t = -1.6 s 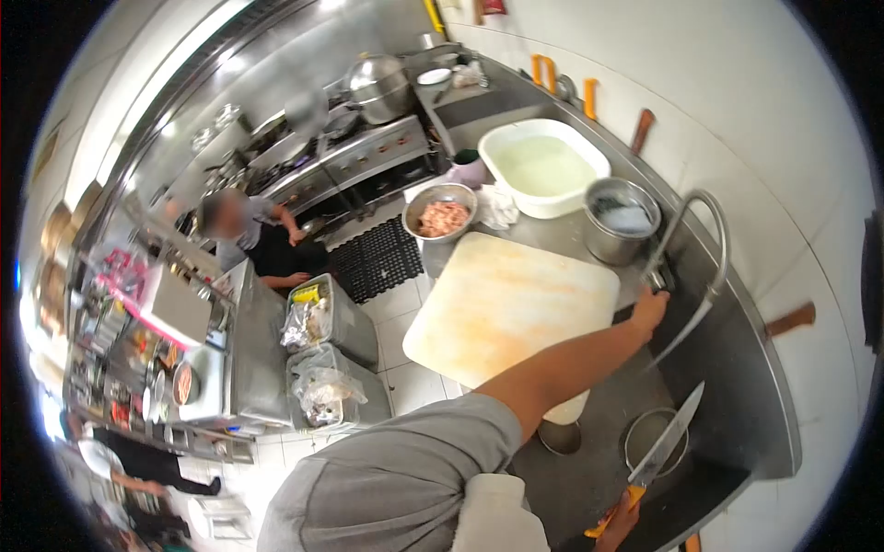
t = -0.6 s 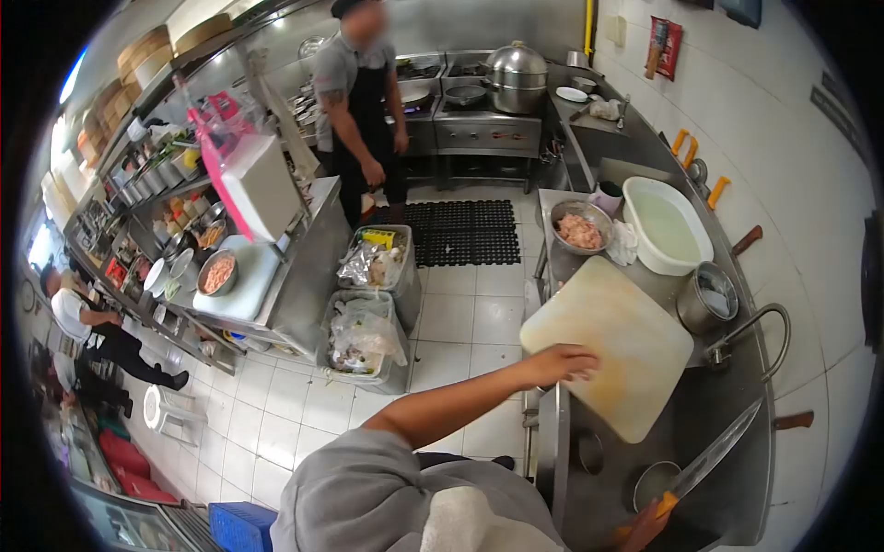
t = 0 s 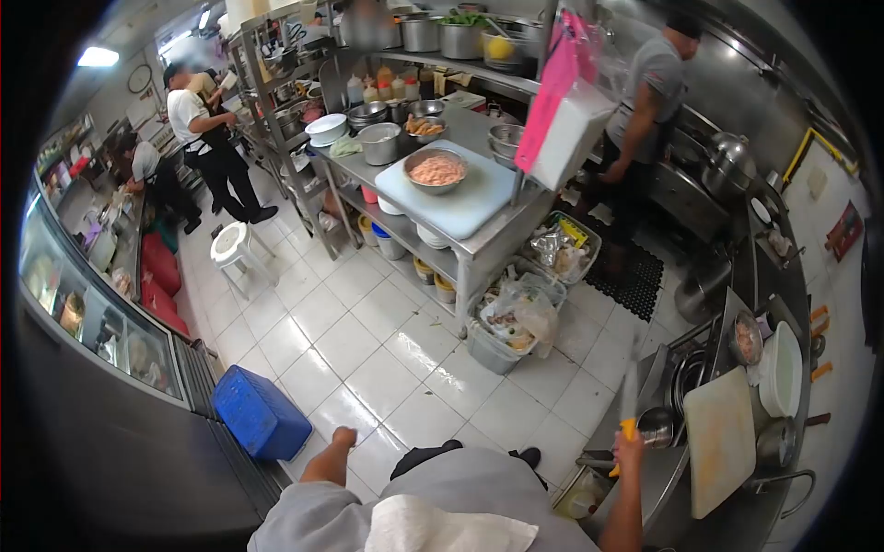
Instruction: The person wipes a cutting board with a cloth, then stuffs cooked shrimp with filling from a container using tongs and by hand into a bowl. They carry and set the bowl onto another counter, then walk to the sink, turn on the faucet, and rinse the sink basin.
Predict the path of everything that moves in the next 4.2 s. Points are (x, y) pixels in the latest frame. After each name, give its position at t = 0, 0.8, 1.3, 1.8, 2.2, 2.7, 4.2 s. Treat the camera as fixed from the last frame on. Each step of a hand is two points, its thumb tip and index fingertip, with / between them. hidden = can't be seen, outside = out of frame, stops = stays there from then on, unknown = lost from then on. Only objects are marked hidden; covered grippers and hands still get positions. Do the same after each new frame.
large knife with orange handle: (630, 400) (510, 220) (472, 183) (469, 190) stops
left hand: (357, 434)/(350, 435) (328, 416)/(330, 419) (326, 397)/(329, 403) (304, 289)/(304, 293) (346, 271)/(346, 275) (361, 321)/(360, 324) (305, 309)/(304, 317)
right hand: (618, 431)/(622, 430) (510, 245)/(517, 245) (471, 204)/(483, 196) (506, 336)/(511, 340) (450, 419)/(448, 432) (518, 443)/(516, 451) (420, 275)/(423, 280)

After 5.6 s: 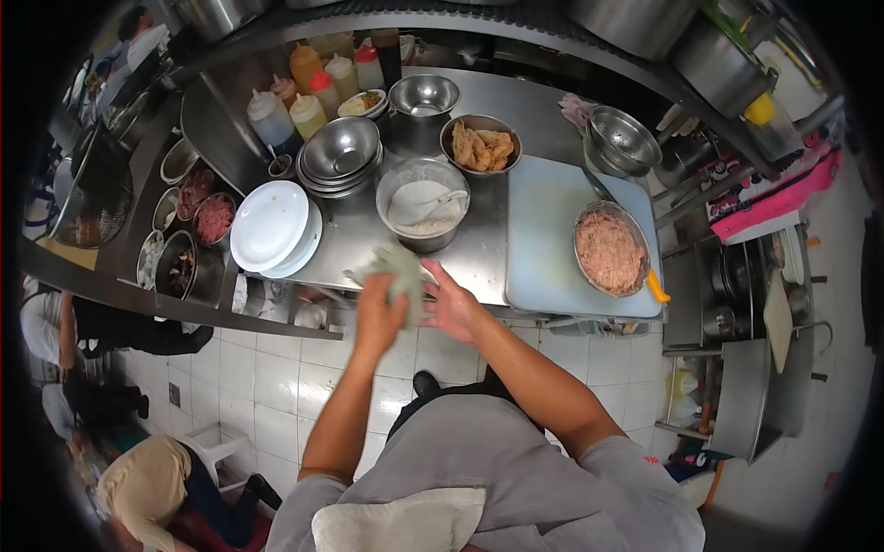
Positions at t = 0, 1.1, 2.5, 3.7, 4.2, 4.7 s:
pale green cloth: (394, 276) (484, 204) (418, 316) (436, 251) stops
steel pot of flour with spoon: (423, 204) (386, 236) (351, 224) stops
steel bowl of minced meat: (610, 250) (610, 250) (610, 250) (611, 249) (607, 248) (640, 208)
left hand: (397, 288)/(389, 271) (363, 260)/(365, 271) (355, 348)/(362, 347) (396, 390)/(393, 387) (486, 418)/(478, 408) (489, 437)/(479, 429)
right hand: (432, 266)/(416, 267) (486, 232)/(483, 211) (443, 294)/(432, 271) (646, 290)/(635, 288) (628, 281)/(615, 272) (659, 232)/(647, 226)

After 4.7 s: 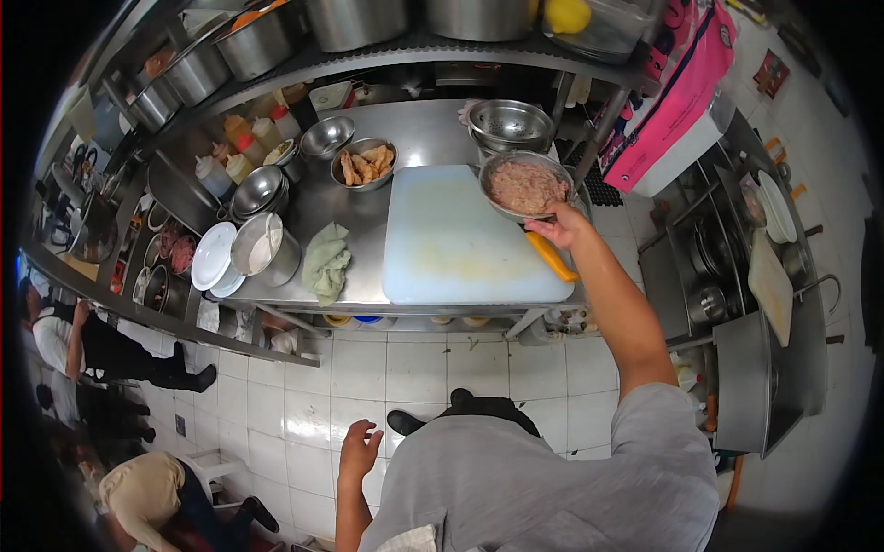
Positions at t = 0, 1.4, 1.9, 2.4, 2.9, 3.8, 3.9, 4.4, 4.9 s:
large knife with orange handle: (532, 237) (489, 300) (532, 266) (534, 276) (618, 316) (647, 325) (649, 322) (648, 346) (591, 336)
pale green cloth: (326, 262) (326, 262) (326, 262) (325, 254) (379, 248) (424, 264) (475, 256) (564, 301) (317, 315)
left hand: (380, 430)/(373, 422) (385, 434)/(377, 425) (391, 439)/(383, 432) (344, 283)/(333, 267) (396, 265)/(391, 248) (433, 289)/(446, 268) (497, 274)/(515, 252) (570, 324)/(571, 315) (330, 330)/(334, 324)
right hand: (544, 204)/(535, 202) (545, 330)/(535, 309) (565, 307)/(561, 279) (579, 332)/(573, 304) (630, 377)/(635, 351) (645, 377)/(654, 353) (646, 377)/(656, 352) (638, 400)/(647, 381) (599, 390)/(603, 366)

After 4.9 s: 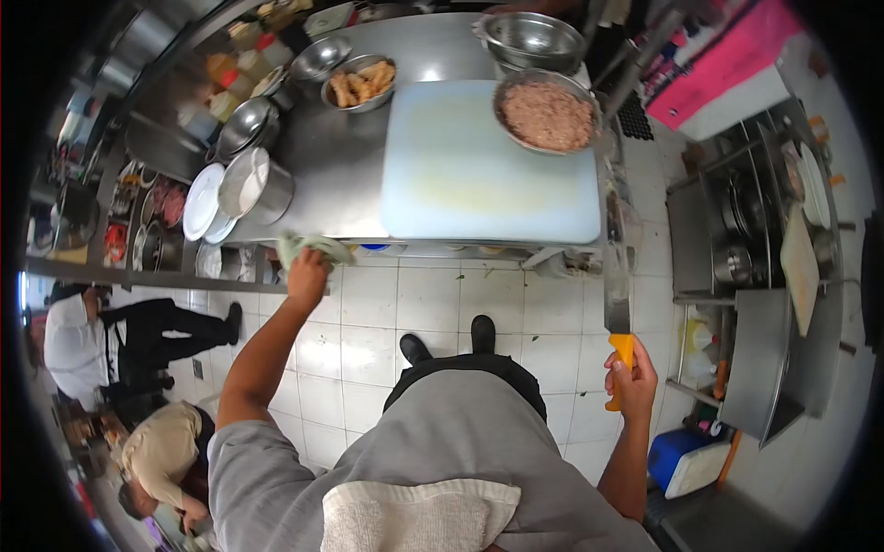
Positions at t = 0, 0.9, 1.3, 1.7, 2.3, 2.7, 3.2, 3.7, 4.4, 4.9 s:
large knife with orange handle: (617, 293) (374, 330) (364, 314) (493, 192) (517, 171) stops
pale green cloth: (314, 251) (299, 334) (329, 297) (303, 249) (334, 194) stops
white square dish: hidden hidden hidden hidden hidden hidden hidden hidden (504, 161) (417, 285)
left hand: (326, 268)/(330, 261) (282, 343)/(277, 332) (333, 327)/(326, 307) (260, 240)/(256, 216) (318, 321)/(314, 309) (378, 447)/(380, 446) (390, 461)/(394, 460) (378, 454)/(382, 453) (369, 439)/(372, 439) (347, 410)/(352, 410)
right hand: (618, 358)/(626, 330) (408, 346)/(401, 336) (391, 329)/(367, 327) (545, 244)/(527, 216) (476, 294)/(469, 282) (428, 342)/(430, 339) (493, 187)/(504, 187) (491, 180)/(498, 172) (458, 187)/(468, 171) (401, 324)/(399, 321)

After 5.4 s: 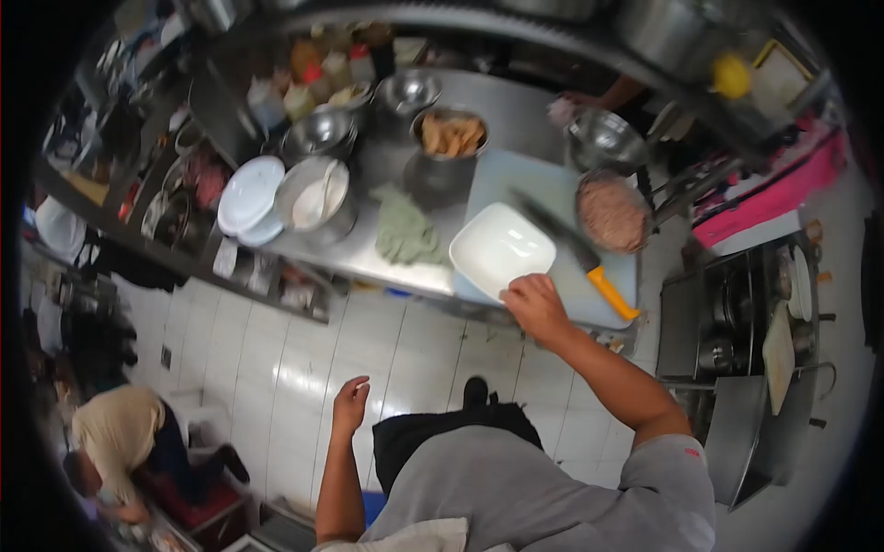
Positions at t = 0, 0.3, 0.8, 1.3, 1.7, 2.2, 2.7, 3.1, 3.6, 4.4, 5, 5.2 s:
pale green cloth: (406, 229) (406, 229) (393, 204) (384, 226) stops
white square dish: (501, 253) (513, 243) stops
translucent plastic tub of yellow filling: (366, 283) (366, 283) (366, 283) (366, 283) (366, 283) (366, 283) (366, 283) (366, 283) (371, 300) (419, 267) (409, 216) (400, 229)
round yellow lid: (363, 279) (363, 279) (363, 279) (363, 279) (363, 279) (363, 279) (363, 279) (363, 279) (366, 297) (430, 265) (417, 207) (413, 221)
left hand: (364, 388)/(364, 381) (385, 300)/(382, 285) (409, 236)/(413, 225) (403, 388)/(397, 379) (373, 469)/(372, 466) (390, 469)/(390, 466) (394, 465)/(393, 462) (390, 468)/(391, 467) (381, 470)/(380, 467) (368, 254)/(381, 249) (383, 257)/(361, 216) (398, 262)/(367, 198)
right hand: (513, 302)/(509, 298) (533, 285)/(537, 263) (568, 276)/(562, 260) (455, 385)/(452, 382) (448, 357)/(451, 360) (466, 369)/(470, 372) (487, 338)/(494, 340) (376, 304)/(383, 306) (372, 303)/(375, 309) (424, 234)/(420, 212) (389, 183)/(397, 166) (345, 190)/(370, 183)

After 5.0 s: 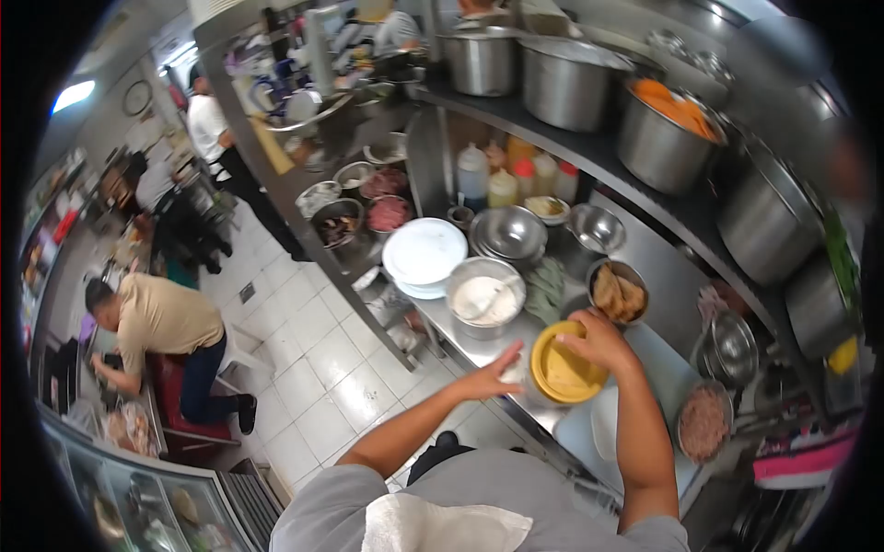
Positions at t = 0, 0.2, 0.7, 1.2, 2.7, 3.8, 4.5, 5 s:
white square dish: (606, 422) (606, 422) (606, 422) (606, 422) (625, 414) (636, 376) stops
translucent plastic tub of yellow filling: (561, 367) (549, 374) (547, 379) (575, 334) stops
round yellow lid: (569, 360) (560, 371) (558, 375) (614, 356) (536, 378) stops
left hand: (523, 389)/(519, 338) (533, 400)/(535, 331) (535, 404)/(535, 341) (512, 372)/(510, 345) (524, 368)/(527, 360) (498, 428)/(502, 417) (634, 343)/(640, 346) (644, 253)/(624, 262)
right hand: (562, 335)/(573, 320) (525, 322)/(545, 324) (522, 326)/(537, 329) (631, 295)/(638, 314) (643, 432)/(649, 427) (739, 362)/(749, 354) (739, 361)/(741, 357) (664, 361)/(676, 339)

